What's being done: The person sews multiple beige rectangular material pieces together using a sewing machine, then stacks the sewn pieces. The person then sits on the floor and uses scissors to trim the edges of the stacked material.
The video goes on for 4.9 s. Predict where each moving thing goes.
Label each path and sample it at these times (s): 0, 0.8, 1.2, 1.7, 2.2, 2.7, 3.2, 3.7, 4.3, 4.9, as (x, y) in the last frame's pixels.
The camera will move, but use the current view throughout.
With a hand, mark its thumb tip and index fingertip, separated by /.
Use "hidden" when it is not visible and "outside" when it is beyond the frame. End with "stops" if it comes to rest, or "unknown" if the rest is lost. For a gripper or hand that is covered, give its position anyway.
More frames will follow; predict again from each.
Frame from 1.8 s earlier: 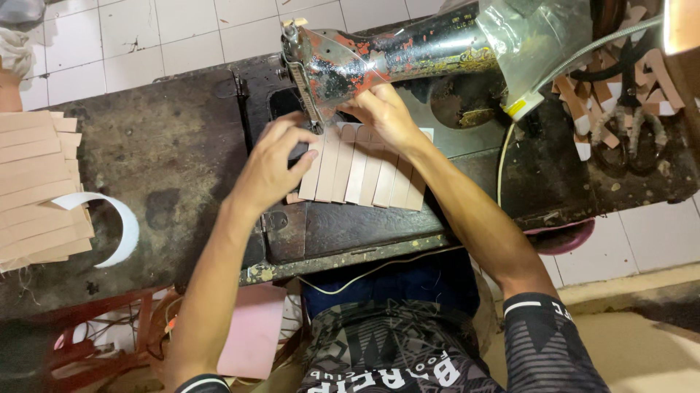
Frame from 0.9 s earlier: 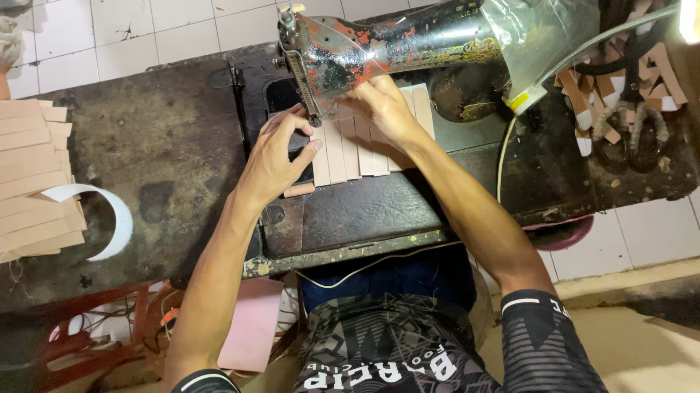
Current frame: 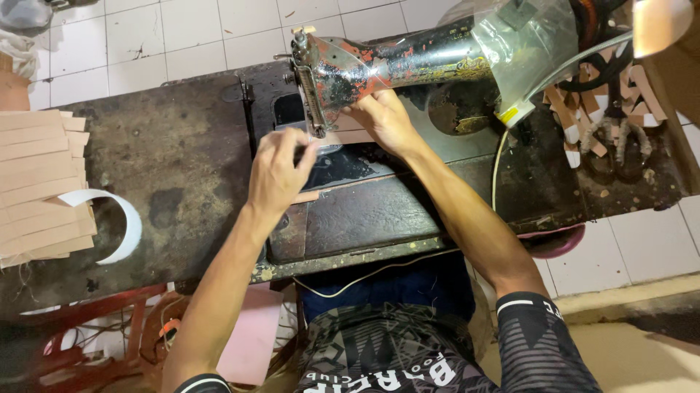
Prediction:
sewn beige strip panel: (350, 122) (343, 123) (339, 121) (341, 117) (255, 66) (234, 88) (224, 93) (220, 101) (231, 111) (247, 114)
large scissors with wrapped handles: (617, 122) (617, 122) (617, 122) (617, 122) (617, 122) (617, 122) (623, 189) (311, 185) (383, 180) (387, 177)
left hand: (319, 149)/(309, 142) (312, 140)/(315, 118) (305, 133)/(309, 118) (313, 111)/(301, 100) (231, 83)/(227, 78) (226, 107)/(218, 95) (225, 111)/(214, 112) (227, 124)/(204, 121) (242, 125)/(224, 116) (230, 127)/(217, 113)
right hand: (354, 95)/(348, 92) (354, 96)/(345, 95) (354, 98)/(345, 97) (357, 87)/(345, 77) (355, 96)/(343, 90) (530, 154)/(522, 147) (583, 212)/(589, 188) (313, 167)/(287, 188) (389, 179)/(389, 158) (359, 105)/(367, 99)

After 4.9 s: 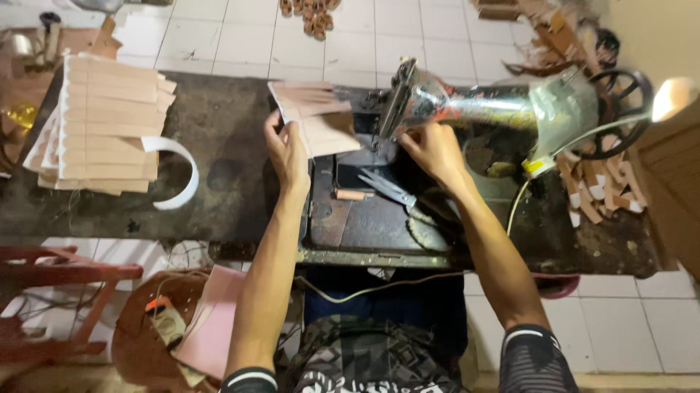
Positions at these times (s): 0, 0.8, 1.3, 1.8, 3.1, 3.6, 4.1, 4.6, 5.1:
sewn beige strip panel: (315, 118) (315, 191) (303, 189) stops
white backing strip: (189, 162) (189, 162) (179, 151) (329, 256) (295, 167) (299, 170) (298, 169) (300, 171) (305, 168)
large scissors with wrapped handles: (411, 204) (424, 189) (442, 192) stops
left hand: (292, 126)/(282, 112) (304, 168)/(303, 142) (200, 177)/(175, 158) (310, 255)/(301, 255) (244, 167)/(237, 170) (250, 178)/(241, 180) (249, 180)/(241, 181) (254, 184)/(236, 174) (293, 207)/(267, 173)
right hand: (404, 137)/(409, 135) (420, 186)/(429, 172) (380, 207)/(380, 197) (334, 228)/(326, 234) (342, 149)/(351, 153) (342, 153)/(349, 155) (346, 151)/(353, 152) (344, 158)/(346, 143) (320, 208)/(340, 158)

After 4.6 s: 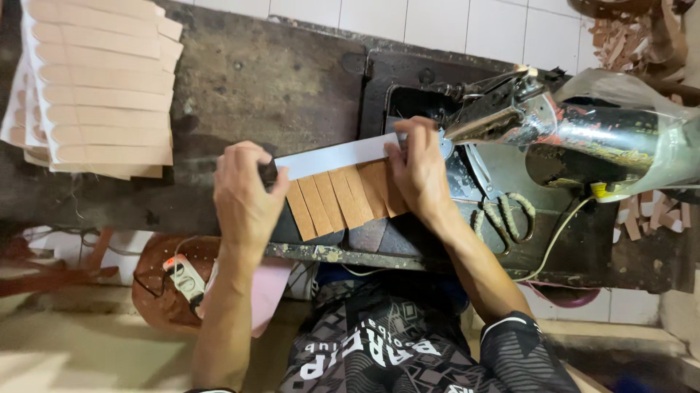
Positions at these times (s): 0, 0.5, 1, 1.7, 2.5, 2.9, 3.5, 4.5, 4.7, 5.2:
large scissors with wrapped handles: (491, 196) (491, 196) (491, 196) (491, 196) (491, 196) (491, 196) (491, 196) (443, 250) (434, 242) (477, 280)
stack of sewn beige panels: (98, 85) (98, 85) (98, 85) (121, 72) (241, 152) (365, 196) (444, 253) (420, 230) (421, 226) (481, 258)
left hand: (285, 168)/(265, 157) (329, 200)/(302, 160) (342, 198)/(327, 184) (88, 69)/(2, 42) (249, 177)/(228, 133) (357, 247)/(347, 182) (430, 284)/(436, 247) (406, 255)/(396, 217) (422, 242)/(409, 222) (466, 274)/(452, 248)
right hand: (390, 146)/(396, 129) (358, 205)/(387, 148) (370, 174)/(404, 127) (223, 211)/(203, 150) (278, 237)/(285, 168) (393, 262)/(443, 207) (452, 305)/(468, 275) (438, 274)/(465, 242) (428, 265)/(456, 235) (490, 310)/(522, 273)

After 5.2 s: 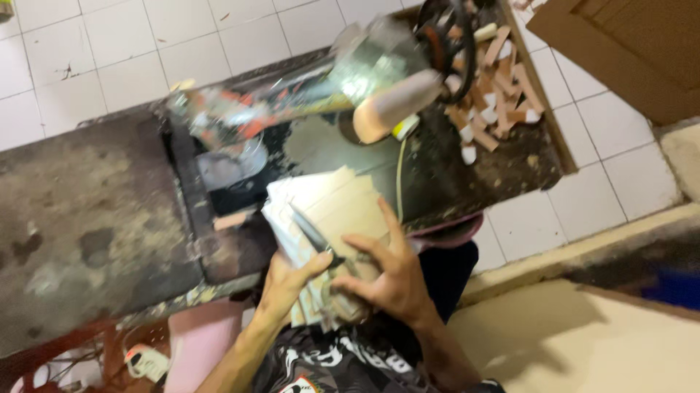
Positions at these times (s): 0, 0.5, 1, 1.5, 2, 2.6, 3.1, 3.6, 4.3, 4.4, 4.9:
large scissors with wrapped handles: (332, 260) (364, 237) (385, 235) (383, 240) (386, 236) (551, 256) (653, 184) (675, 131) outside outside outside
stack of sewn beige panels: (331, 238) (354, 222) (382, 225) (383, 232) (386, 233) (540, 241) (649, 165) (672, 111) outside outside outside
left hand: (325, 258)/(321, 238) (351, 238)/(342, 226) (382, 228)/(367, 213) (382, 233)/(363, 219) (381, 232)/(355, 224) (565, 259)/(514, 232) (683, 178)/(612, 138) (692, 119)/(629, 104) outside/(687, 19) outside/(660, 42) outside
right hand: (337, 284)/(348, 238) (369, 234)/(407, 154) (386, 212)/(402, 131) (381, 215)/(409, 117) (374, 218)/(418, 104) (584, 287)/(563, 167) (670, 209)/outside (690, 146)/outside outside/(696, 27) outside/(699, 19) outside

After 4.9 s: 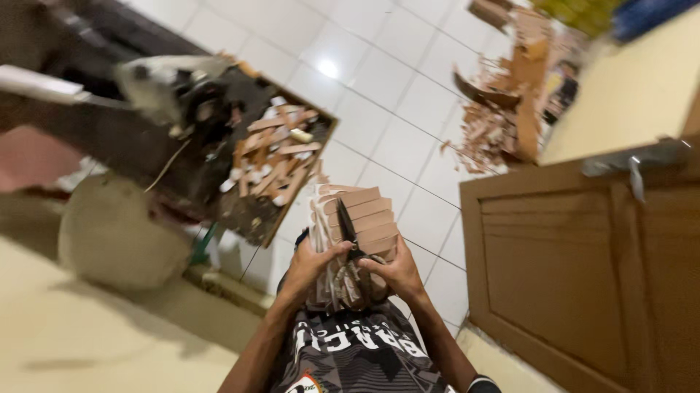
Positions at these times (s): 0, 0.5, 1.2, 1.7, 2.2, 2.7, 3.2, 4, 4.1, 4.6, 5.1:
large scissors with wrapped handles: (353, 247) (420, 169) (492, 65) (534, 42) outside outside outside outside outside outside outside
stack of sewn beige panels: (352, 240) (421, 164) (487, 57) (532, 34) outside outside outside outside outside outside outside
left hand: (346, 247)/(343, 234) (419, 158)/(413, 155) (488, 59)/(473, 70) (531, 34)/(510, 50) outside outside outside outside outside outside outside
right hand: (360, 263)/(376, 227) (425, 179)/(440, 160) (513, 67)/(506, 53) (556, 41)/(551, 34) outside outside outside outside outside outside outside

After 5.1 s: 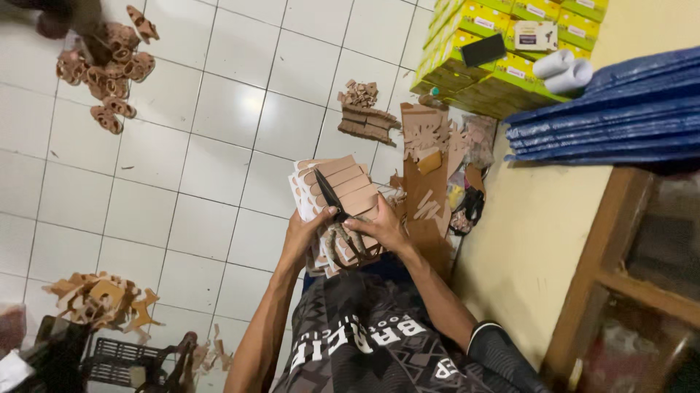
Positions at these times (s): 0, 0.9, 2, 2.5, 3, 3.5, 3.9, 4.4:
large scissors with wrapped handles: (338, 213) (348, 180) (347, 175) (351, 191) (341, 174) (340, 166) (325, 174) (323, 171)
stack of sewn beige panels: (335, 210) (347, 175) (344, 174) (349, 195) (338, 176) (339, 166) (324, 172) (323, 169)
left hand: (330, 210)/(327, 203) (342, 177)/(336, 168) (342, 177)/(340, 172) (347, 199)/(343, 187) (343, 175)/(330, 172) (340, 164)/(329, 161) (327, 175)/(310, 164) (324, 172)/(305, 162)
right hand: (347, 222)/(357, 193) (354, 186)/(363, 168) (352, 178)/(357, 167) (356, 196)/(361, 177) (343, 180)/(349, 169) (338, 170)/(346, 160) (327, 181)/(333, 165) (328, 175)/(335, 167)

